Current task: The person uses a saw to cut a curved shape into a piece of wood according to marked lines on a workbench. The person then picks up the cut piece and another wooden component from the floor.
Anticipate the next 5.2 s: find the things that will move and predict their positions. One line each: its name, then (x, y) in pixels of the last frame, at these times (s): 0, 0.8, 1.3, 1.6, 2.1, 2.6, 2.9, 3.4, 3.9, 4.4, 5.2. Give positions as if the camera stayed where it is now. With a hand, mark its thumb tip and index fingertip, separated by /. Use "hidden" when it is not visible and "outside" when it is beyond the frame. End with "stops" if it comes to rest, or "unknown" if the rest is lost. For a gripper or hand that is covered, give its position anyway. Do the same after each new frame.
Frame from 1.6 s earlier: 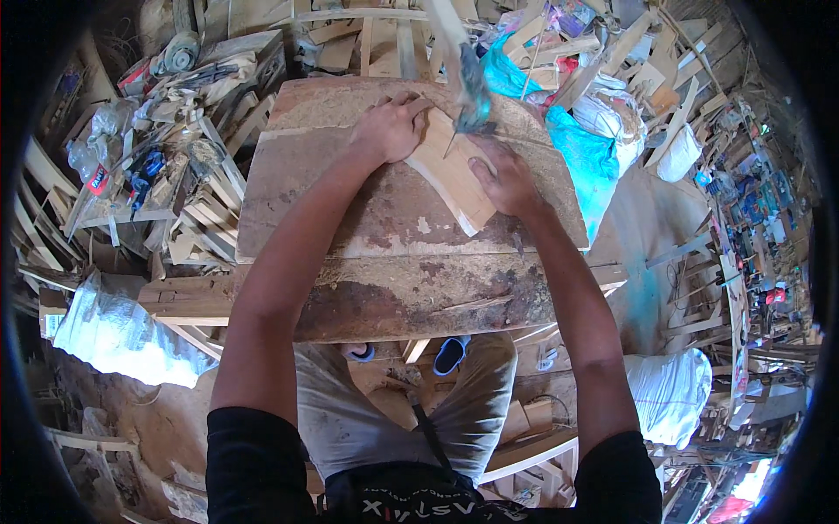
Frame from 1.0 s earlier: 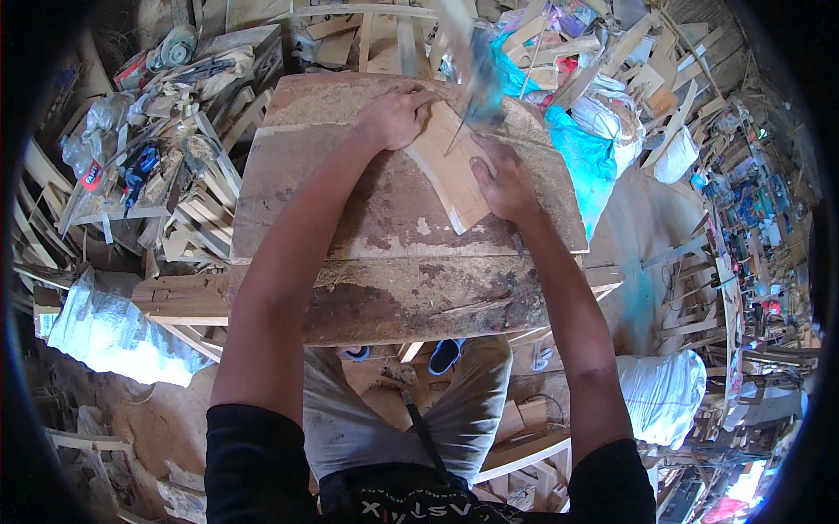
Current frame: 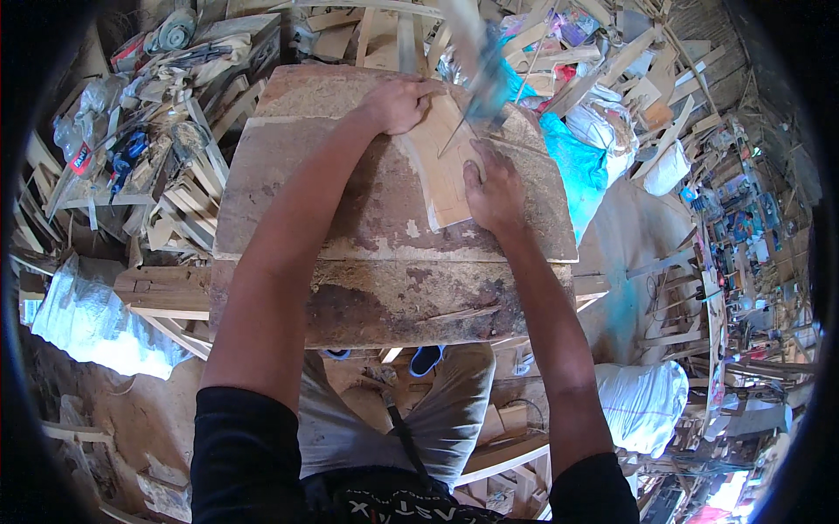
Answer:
wide wooden board with red marked lines: (442, 159) (439, 153) (439, 150) (436, 150) (434, 148) (435, 145) (434, 142) (434, 141) stops
left hand: (426, 100)/(441, 88) (423, 94)/(433, 80) (430, 90)/(435, 79) (422, 89)/(431, 75) (422, 87)/(431, 75) (419, 90)/(431, 71) (421, 90)/(431, 71) (419, 85)/(430, 70) stops

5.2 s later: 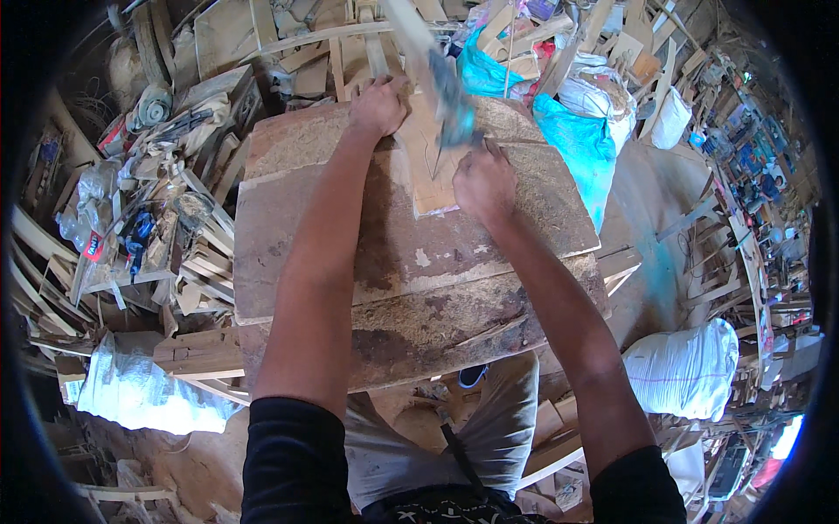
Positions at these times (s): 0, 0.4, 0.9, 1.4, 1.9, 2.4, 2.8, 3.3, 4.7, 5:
wide wooden board with red marked lines: (425, 152) (423, 149) (423, 145) (423, 143) (422, 142) (426, 148) (419, 154) (424, 154) (351, 183) (349, 181)
left hand: (400, 104)/(404, 80) (399, 101)/(402, 81) (398, 97)/(401, 76) (401, 99)/(402, 77) (400, 97)/(402, 75) (441, 122)/(447, 108) (448, 132)/(458, 123) (460, 139)/(466, 127) (384, 158)/(366, 141) (388, 155)/(369, 138)
right hand: (470, 159)/(472, 144) (467, 160)/(470, 139) (467, 156)/(468, 133) (467, 155)/(471, 138) (470, 151)/(470, 139) (463, 162)/(472, 135) (458, 157)/(473, 129) (462, 168)/(496, 156) (436, 163)/(433, 154) (440, 160)/(439, 151)

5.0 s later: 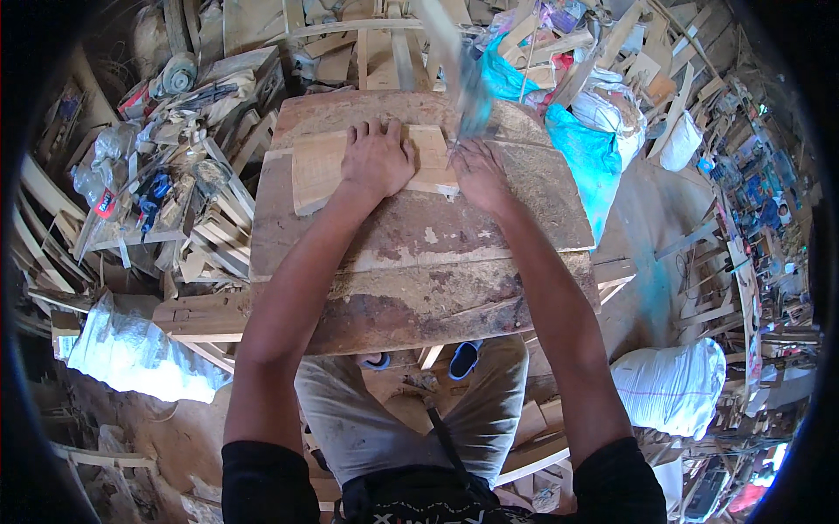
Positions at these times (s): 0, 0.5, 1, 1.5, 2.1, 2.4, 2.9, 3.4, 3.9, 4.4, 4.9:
wide wooden board with red marked lines: (367, 164) (367, 162) (366, 161) (367, 159) (364, 157) (367, 156) (361, 158) (362, 144) (307, 259) (391, 311) (374, 342)
left hand: (406, 143)/(389, 126) (404, 143)/(389, 124) (402, 142)/(388, 119) (402, 139)/(387, 119) (398, 137)/(383, 123) (399, 133)/(383, 120) (401, 136)/(383, 119) (396, 124)/(378, 107) (301, 218)/(272, 187) (362, 287)/(350, 211) (341, 228)/(346, 180)
right hand: (453, 153)/(452, 146) (450, 152)/(448, 144) (449, 150)/(446, 142) (450, 147)/(447, 140) (445, 144)/(444, 138) (446, 141)/(445, 133) (445, 139)/(451, 129) (472, 128)/(470, 120) (542, 308)/(543, 291) (421, 312)/(438, 286) (390, 231)/(393, 195)

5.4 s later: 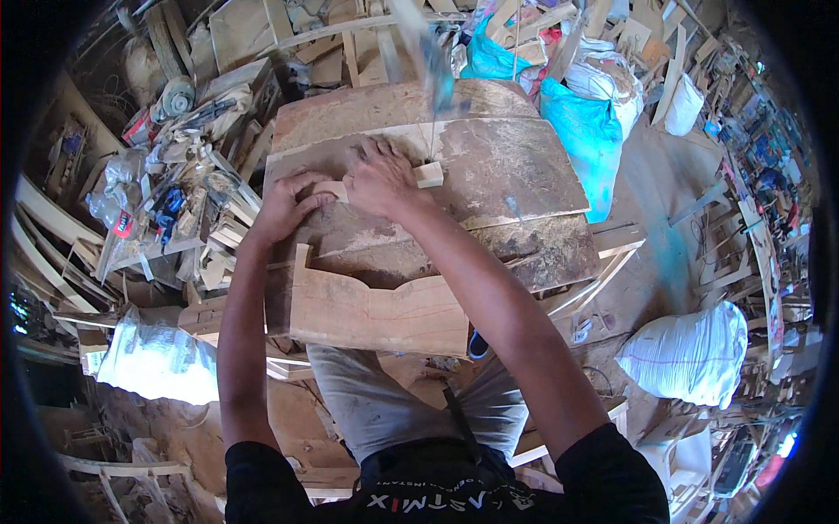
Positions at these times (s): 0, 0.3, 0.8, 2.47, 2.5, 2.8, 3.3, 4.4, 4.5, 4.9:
narrow curved wooden piece: (364, 187) (366, 180) (367, 174) (369, 168) (368, 168) (368, 169) (366, 167) (367, 164) (363, 163) (360, 163)
left hand: (332, 201)/(328, 183) (334, 190)/(329, 168) (334, 183)/(328, 162) (335, 173)/(328, 154) (335, 172)/(328, 153) (335, 173)/(329, 153) (336, 170)/(330, 151) (332, 170)/(325, 152) stops
right hand: (350, 174)/(356, 147) (350, 160)/(357, 133) (350, 156)/(359, 128) (351, 148)/(361, 123) (351, 148)/(361, 123) (350, 147)/(360, 122) (352, 144)/(360, 119) (348, 141)/(359, 117) stops

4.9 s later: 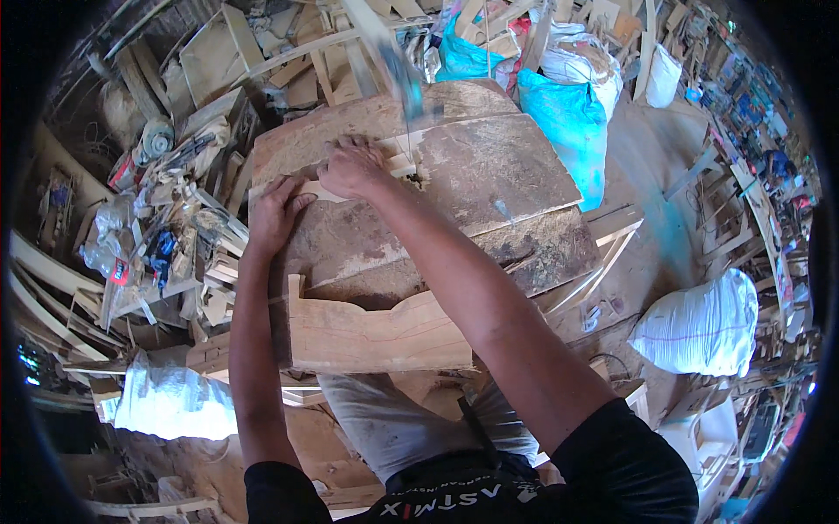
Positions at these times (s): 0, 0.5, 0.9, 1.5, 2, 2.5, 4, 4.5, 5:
wide wooden board with red marked lines: (378, 335) (378, 335) (378, 335) (378, 335) (378, 335) (378, 335) hidden (345, 316) (389, 349)
narrow curved wooden piece: (341, 186) (331, 183) (315, 178) (518, 350) (564, 440) hidden (635, 402) hidden hidden
left hand: (310, 197)/(303, 178) (308, 195)/(300, 178) (283, 198)/(275, 180) (465, 372)/(458, 350) (353, 316)/(355, 286) (237, 267)/(239, 244) (421, 252)/(404, 239) (256, 267)/(264, 260) (314, 327)/(296, 299)
right hand: (323, 164)/(332, 144) (314, 166)/(328, 137) (403, 217)/(399, 204) (531, 407)/(534, 359) (555, 444)/(555, 449) (511, 436)/(516, 433) (621, 399)/(632, 401) (591, 354)/(597, 349) (473, 351)/(477, 291)

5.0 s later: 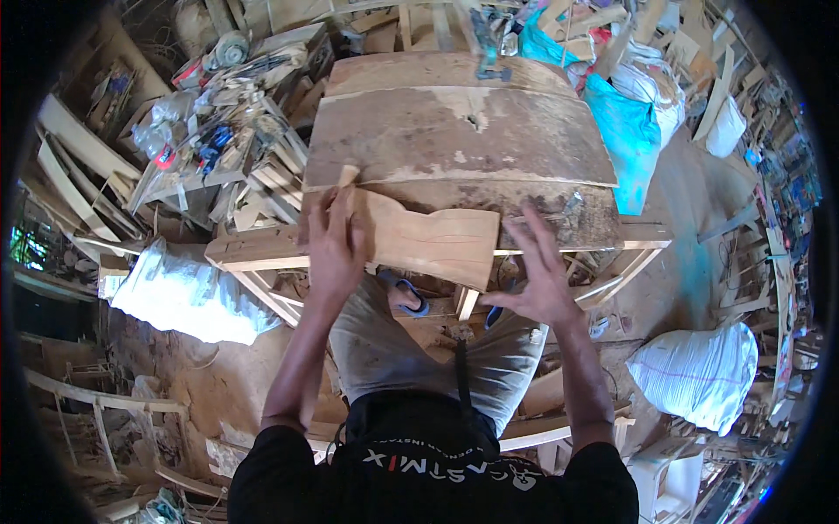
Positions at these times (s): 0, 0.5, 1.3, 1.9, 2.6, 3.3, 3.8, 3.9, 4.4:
wide wooden board with red marked lines: (419, 241) (441, 209) (449, 179) (454, 176) (469, 175) (471, 172) stops
left hand: (352, 218)/(345, 188) (419, 125)/(417, 100) (456, 105)/(447, 81) (462, 102)/(454, 84) stops
right hand: (490, 283)/(509, 222) (443, 295)/(492, 234) (429, 268)/(470, 181) (445, 258)/(473, 174) (469, 262)/(494, 176) (476, 260)/(495, 175) (477, 256)/(495, 172) stops

